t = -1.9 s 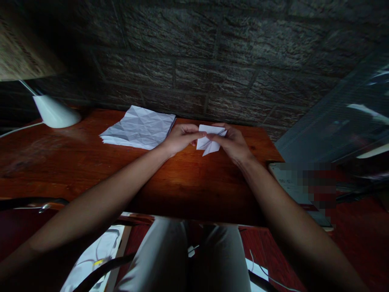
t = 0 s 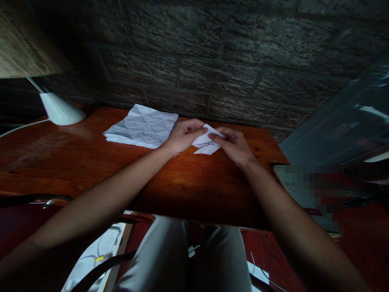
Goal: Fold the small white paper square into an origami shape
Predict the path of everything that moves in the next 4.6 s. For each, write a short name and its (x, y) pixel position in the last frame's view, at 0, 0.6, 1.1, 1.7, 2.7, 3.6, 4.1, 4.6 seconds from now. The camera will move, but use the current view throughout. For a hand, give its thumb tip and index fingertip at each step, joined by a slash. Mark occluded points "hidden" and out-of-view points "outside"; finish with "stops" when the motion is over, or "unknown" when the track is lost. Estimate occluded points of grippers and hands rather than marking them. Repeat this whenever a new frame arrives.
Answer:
left hand: (208, 130)/(207, 129) (211, 140)/(208, 133) (210, 137)/(210, 133) (208, 129)/(205, 127) (209, 133)/(211, 131) (206, 138)/(210, 132) (208, 131)/(210, 133) (210, 134)/(211, 133)

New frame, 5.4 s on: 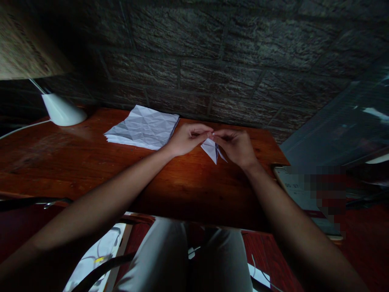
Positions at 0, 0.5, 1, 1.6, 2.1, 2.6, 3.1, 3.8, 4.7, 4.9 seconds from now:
left hand: (212, 134)/(214, 133) (212, 139)/(213, 131) (211, 140)/(211, 130) (211, 139)/(208, 131) (211, 138)/(210, 128) (209, 139)/(207, 132) (209, 137)/(206, 130) (206, 136)/(206, 126) (208, 130)/(208, 121) (209, 135)/(209, 123)
right hand: (207, 135)/(207, 139) (202, 138)/(214, 132) (202, 141)/(210, 132) (202, 141)/(209, 133) (201, 140)/(210, 132) (200, 143)/(209, 133) (200, 143)/(210, 132) stops

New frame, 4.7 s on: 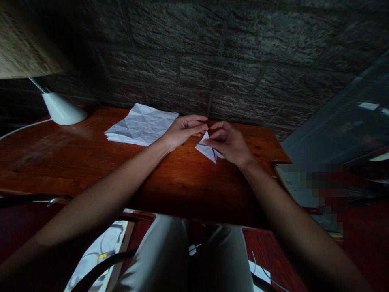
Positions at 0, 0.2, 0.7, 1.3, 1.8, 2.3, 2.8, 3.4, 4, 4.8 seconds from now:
small folded white origami paper: (208, 147) (208, 148) (209, 147) (207, 148) (209, 147) (210, 146) (209, 146) (208, 146) (207, 146) (207, 136)
left hand: (208, 128)/(208, 119) (209, 133)/(209, 121) (210, 137)/(209, 127) (210, 134)/(210, 124) (210, 137)/(210, 125) (210, 135)/(210, 129) (208, 138)/(208, 136) (209, 138)/(209, 137) (211, 128)/(209, 128) (210, 130)/(211, 127)
right hand: (201, 142)/(211, 130) (201, 141)/(212, 129) (202, 140)/(212, 129) (200, 142)/(211, 130) (202, 140)/(213, 129) (204, 136)/(212, 129) (207, 135)/(208, 136) (210, 135)/(207, 135) (213, 134)/(211, 132) (213, 131)/(212, 129)

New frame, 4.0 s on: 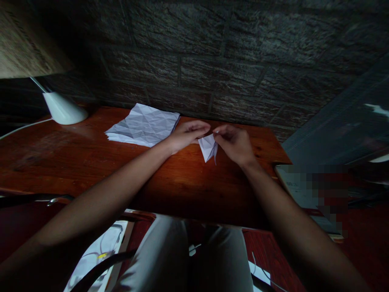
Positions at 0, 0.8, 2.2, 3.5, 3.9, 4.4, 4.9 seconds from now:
small folded white origami paper: (208, 146) (208, 136) (210, 142) stops

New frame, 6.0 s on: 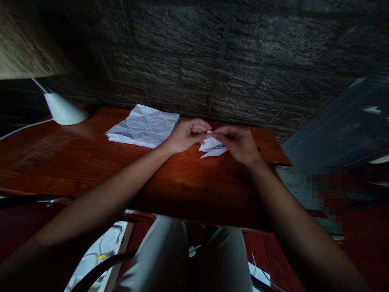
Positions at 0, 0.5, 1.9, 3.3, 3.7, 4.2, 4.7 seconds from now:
right hand: (210, 134)/(211, 134) (209, 133)/(212, 130) (209, 133)/(211, 134) (211, 132)/(215, 126) (210, 133)/(211, 131) (209, 134)/(211, 133) (207, 136)/(211, 128)

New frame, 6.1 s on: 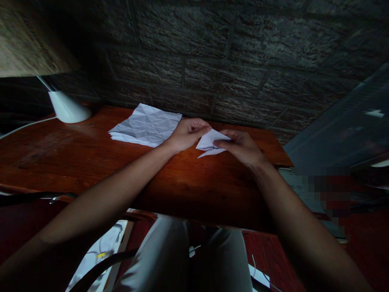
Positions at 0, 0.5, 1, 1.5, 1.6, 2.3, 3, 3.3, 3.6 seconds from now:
right hand: (212, 144)/(212, 139) (212, 143)/(212, 138) (212, 144)/(211, 139) (212, 144)/(211, 136) (212, 144)/(212, 135) (210, 143)/(211, 132) (212, 140)/(213, 130) stops

